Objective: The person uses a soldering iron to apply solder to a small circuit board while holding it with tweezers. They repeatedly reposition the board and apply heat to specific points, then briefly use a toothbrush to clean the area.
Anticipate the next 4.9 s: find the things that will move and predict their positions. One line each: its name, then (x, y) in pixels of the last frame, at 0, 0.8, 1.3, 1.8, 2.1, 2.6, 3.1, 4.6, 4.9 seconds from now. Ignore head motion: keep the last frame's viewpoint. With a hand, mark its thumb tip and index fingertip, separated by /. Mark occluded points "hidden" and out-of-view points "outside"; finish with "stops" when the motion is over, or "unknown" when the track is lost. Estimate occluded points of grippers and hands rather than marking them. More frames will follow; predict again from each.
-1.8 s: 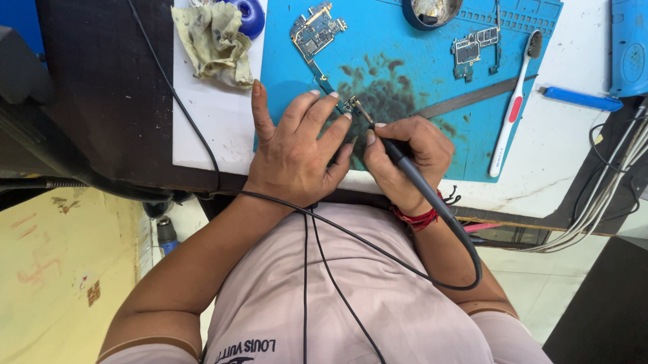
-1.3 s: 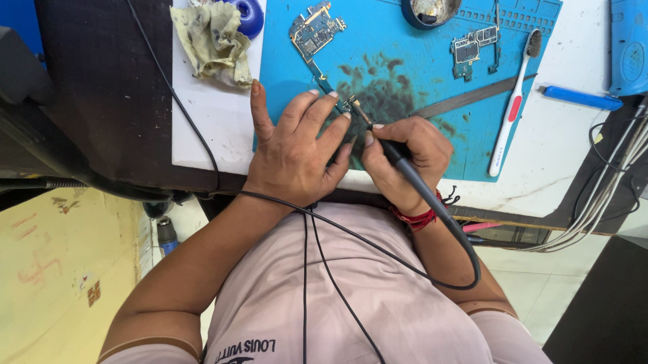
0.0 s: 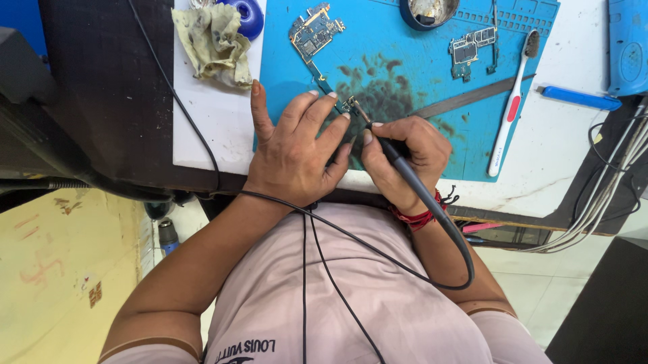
black and grey soldering iron: (402, 167) (404, 167) (461, 131) (472, 137) (472, 135) (473, 152) (473, 163) (425, 166) (407, 171)
right hand: (370, 136)/(378, 133) (372, 136)/(380, 133) (486, 127)/(463, 128) (490, 123)/(470, 141) (490, 123)/(473, 144) (494, 161)/(484, 157) (473, 182)/(494, 176) (388, 137)/(401, 126) (379, 141)/(392, 133)

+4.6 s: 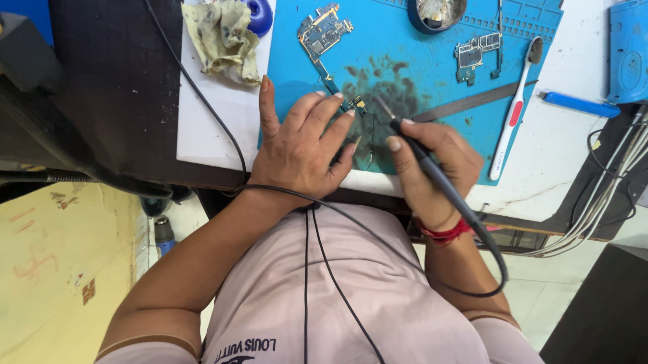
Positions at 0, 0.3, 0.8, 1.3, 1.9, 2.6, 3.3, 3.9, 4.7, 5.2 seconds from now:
black and grey soldering iron: (430, 168) (412, 172) (406, 174) (407, 173) (409, 172) (419, 168) (417, 168) stops
right hand: (394, 138)/(408, 127) (384, 142)/(397, 134) (376, 146)/(388, 138) (377, 145)/(388, 137) (379, 144)/(391, 136) (383, 140)/(395, 129) (382, 137)/(394, 129) (379, 140)/(390, 132) stops

